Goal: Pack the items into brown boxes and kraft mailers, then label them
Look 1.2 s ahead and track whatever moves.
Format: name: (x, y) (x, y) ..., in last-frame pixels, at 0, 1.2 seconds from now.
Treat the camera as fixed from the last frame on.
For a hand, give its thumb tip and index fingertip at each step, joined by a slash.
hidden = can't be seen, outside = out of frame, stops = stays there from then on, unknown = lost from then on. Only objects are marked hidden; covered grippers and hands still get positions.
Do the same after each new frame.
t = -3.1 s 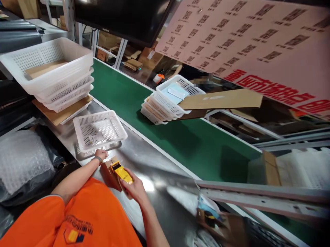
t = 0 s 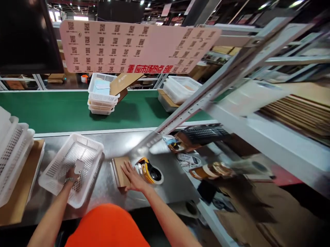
small brown cardboard box: (121, 172) (130, 177)
white shipping label: (79, 167) (126, 173)
left hand: (80, 175)/(80, 173) (133, 181)/(131, 179)
right hand: (123, 191)/(120, 168) (147, 191)/(137, 190)

